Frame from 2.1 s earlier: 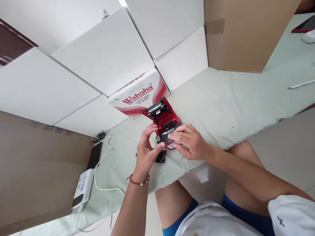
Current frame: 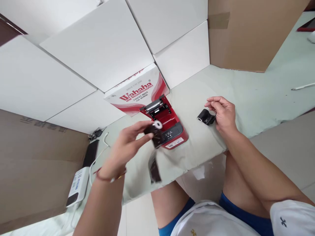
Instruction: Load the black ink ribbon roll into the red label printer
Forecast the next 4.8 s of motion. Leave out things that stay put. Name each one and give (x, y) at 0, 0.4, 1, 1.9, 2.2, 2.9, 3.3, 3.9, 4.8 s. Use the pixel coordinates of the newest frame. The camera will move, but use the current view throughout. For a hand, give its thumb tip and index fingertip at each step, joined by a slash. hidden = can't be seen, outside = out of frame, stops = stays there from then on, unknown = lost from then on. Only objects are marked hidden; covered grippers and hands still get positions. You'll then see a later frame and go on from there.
black ink ribbon roll: (154, 128) (167, 122) (168, 124) (166, 136) (166, 136) (166, 136) (166, 136) (168, 124) (140, 153)
left hand: (154, 135)/(152, 125) (163, 127)/(167, 122) (167, 124)/(169, 123) (133, 113)/(143, 109) (144, 129)/(157, 126) (157, 137)/(145, 123) (158, 139)/(149, 123) (167, 125)/(169, 123) (142, 153)/(143, 152)
right hand: (211, 102)/(208, 101) (209, 103)/(205, 102) (203, 108)/(195, 109) (175, 139)/(170, 139) (173, 144)/(169, 139) (173, 140)/(168, 139) (172, 143)/(167, 142) (191, 119)/(183, 122) (208, 113)/(202, 109)

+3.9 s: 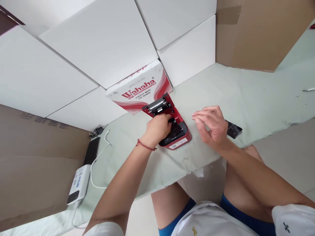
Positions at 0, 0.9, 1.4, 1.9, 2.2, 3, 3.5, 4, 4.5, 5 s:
black ink ribbon roll: (232, 130) (208, 116) (203, 115) (188, 137) (164, 123) (171, 125) (171, 135) stops
black ink ribbon roll: (172, 123) (142, 153) (155, 164) stops
left hand: (170, 124)/(172, 123) (145, 152)/(145, 151) (155, 140)/(157, 136) (191, 146)/(186, 130) (166, 125)/(163, 120) (169, 123)/(169, 120) (173, 150)/(178, 143) (138, 94)/(142, 92) (160, 126)/(166, 128) (159, 134)/(156, 123)
right hand: (197, 120)/(189, 122) (213, 113)/(206, 108) (206, 118)/(201, 113) (192, 143)/(185, 133) (191, 123)/(186, 123) (192, 116)/(191, 123) (179, 142)/(170, 137) (178, 143)/(168, 143) (179, 144)/(170, 142) (179, 141)/(171, 141)

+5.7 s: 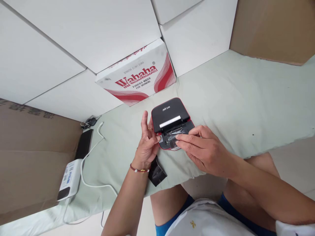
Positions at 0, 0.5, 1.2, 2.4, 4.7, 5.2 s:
black ink ribbon roll: (174, 134) (174, 134) (175, 124) hidden hidden (170, 156)
black ink ribbon roll: (156, 170) (156, 170) (136, 157) (188, 147) (182, 129) (182, 129)
left hand: (163, 136)/(146, 110) (123, 148)/(124, 148) (139, 157)/(140, 150) (183, 159)/(178, 147) unknown
right hand: (185, 146)/(175, 144) (186, 142)/(177, 142) (177, 120)/(173, 120) (186, 156)/(169, 148) (179, 122)/(183, 121) (166, 144)/(157, 138)

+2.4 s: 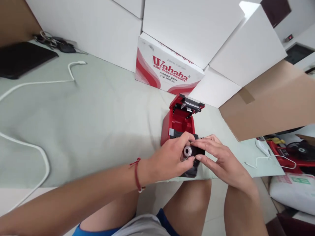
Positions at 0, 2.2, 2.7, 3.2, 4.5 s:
black ink ribbon roll: (192, 151) (186, 136) (186, 136) (186, 136) (217, 145)
right hand: (195, 157)/(187, 145) (190, 130)/(188, 131) (181, 140)/(170, 131) (179, 136)/(166, 135) (221, 145)/(217, 143)

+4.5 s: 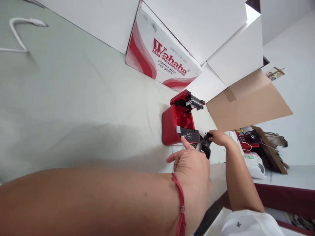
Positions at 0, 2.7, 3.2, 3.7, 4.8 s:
black ink ribbon roll: (189, 136) (189, 136) (189, 136) (189, 136) (183, 124)
black ink ribbon roll: (208, 138) (208, 152) stops
right hand: (211, 138)/(208, 137) (200, 131)/(186, 127) (198, 130)/(187, 127) (190, 136)/(178, 127) (188, 121)/(181, 117)

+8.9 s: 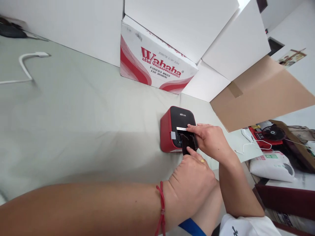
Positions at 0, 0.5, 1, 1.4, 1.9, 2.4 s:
black ink ribbon roll: (188, 142) (188, 142) (188, 142) (188, 142) (180, 126) (220, 136)
right hand: (198, 134)/(185, 130) (194, 149)/(173, 135) (181, 143)/(170, 142) (192, 125)/(185, 124) (184, 128)/(180, 127) (222, 140)/(215, 137)

